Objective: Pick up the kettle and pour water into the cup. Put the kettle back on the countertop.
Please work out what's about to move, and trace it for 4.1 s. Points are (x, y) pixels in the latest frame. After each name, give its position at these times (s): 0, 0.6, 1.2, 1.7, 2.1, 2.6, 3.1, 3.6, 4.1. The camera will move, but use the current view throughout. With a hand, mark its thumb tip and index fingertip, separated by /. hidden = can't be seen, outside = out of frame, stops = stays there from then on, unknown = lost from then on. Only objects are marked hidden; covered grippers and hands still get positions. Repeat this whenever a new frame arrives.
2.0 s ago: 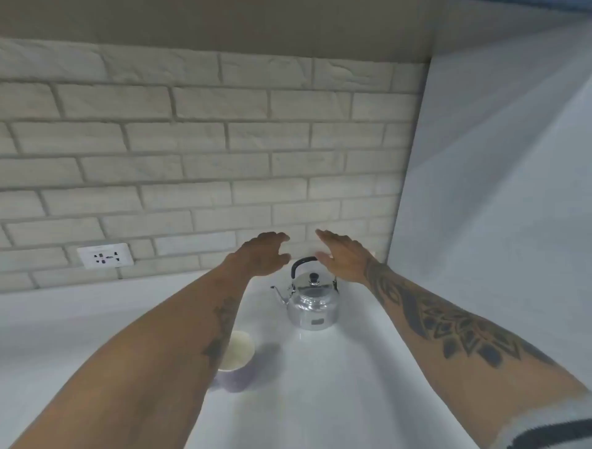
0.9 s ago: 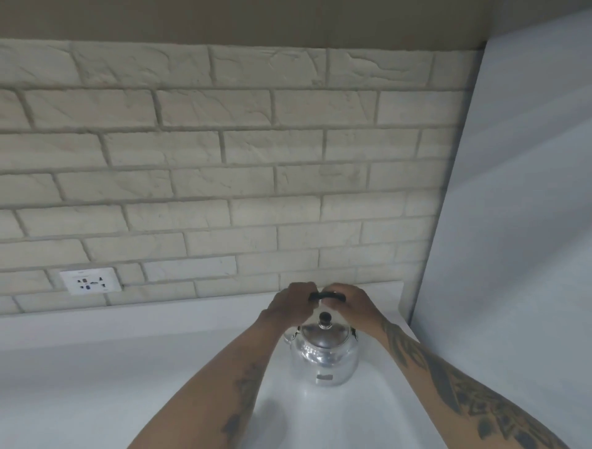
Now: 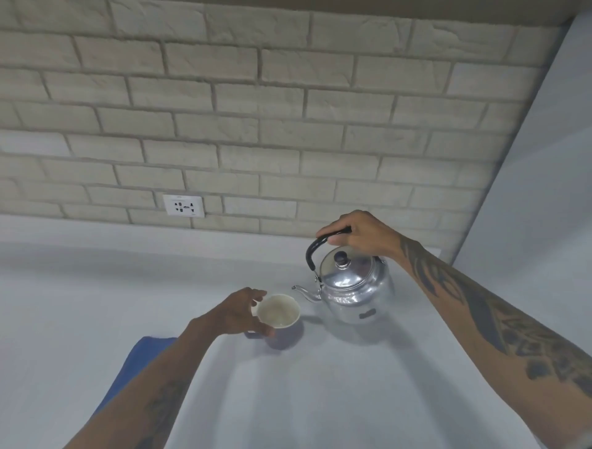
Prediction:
silver kettle with black handle: (353, 288) (351, 280) (355, 277) (357, 273) (358, 268) (360, 264) (360, 260) (357, 284) (360, 281)
left hand: (273, 335)/(272, 299) (275, 335)/(274, 314) (274, 335)/(274, 312) (272, 336)/(273, 313) (272, 336)/(274, 312) (271, 337)/(274, 311) (271, 337)/(273, 309) (269, 335)/(267, 299) (332, 239)/(332, 214)
right hand: (329, 240)/(318, 235) (313, 246)/(301, 246) (314, 244)/(302, 244) (314, 242)/(303, 242) (313, 240)/(302, 240) (315, 237)/(303, 238) (315, 234)/(304, 236) (329, 238)/(318, 234) (360, 226)/(356, 223)

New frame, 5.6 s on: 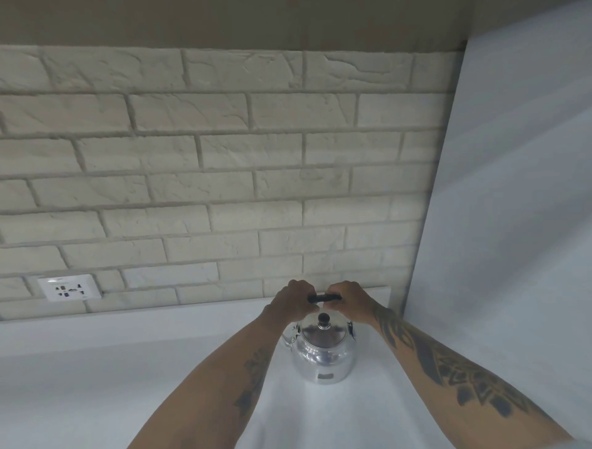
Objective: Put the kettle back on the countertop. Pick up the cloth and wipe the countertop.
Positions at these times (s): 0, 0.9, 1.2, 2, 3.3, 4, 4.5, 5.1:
left hand: (315, 308)/(309, 307) (236, 318)/(229, 280) (138, 376)/(130, 331) outside outside outside outside outside
right hand: (329, 307)/(334, 309) (263, 296)/(273, 265) (164, 348)/(179, 308) outside outside outside outside outside

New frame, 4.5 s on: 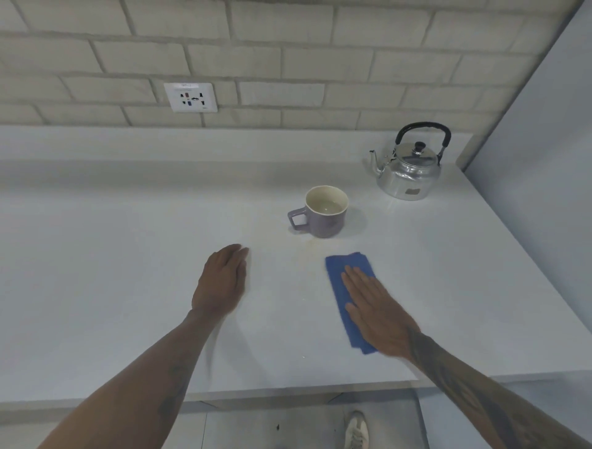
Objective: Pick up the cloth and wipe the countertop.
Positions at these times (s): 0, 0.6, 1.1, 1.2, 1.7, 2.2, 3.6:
blue folded cloth: (352, 299) (288, 269) (295, 277) (308, 287) (371, 232) (375, 268) (389, 264)
left hand: (238, 264)/(242, 252) (236, 265)/(241, 251) (237, 264)/(242, 251) (237, 265)/(242, 251) (238, 263)/(244, 249) (240, 262)/(246, 253) (387, 275)/(358, 270)
right hand: (351, 302)/(351, 273) (280, 271)/(286, 244) (286, 278)/(295, 251) (301, 291)/(304, 263) (360, 233)/(369, 215) (362, 263)/(364, 245) (381, 227)/(381, 224)

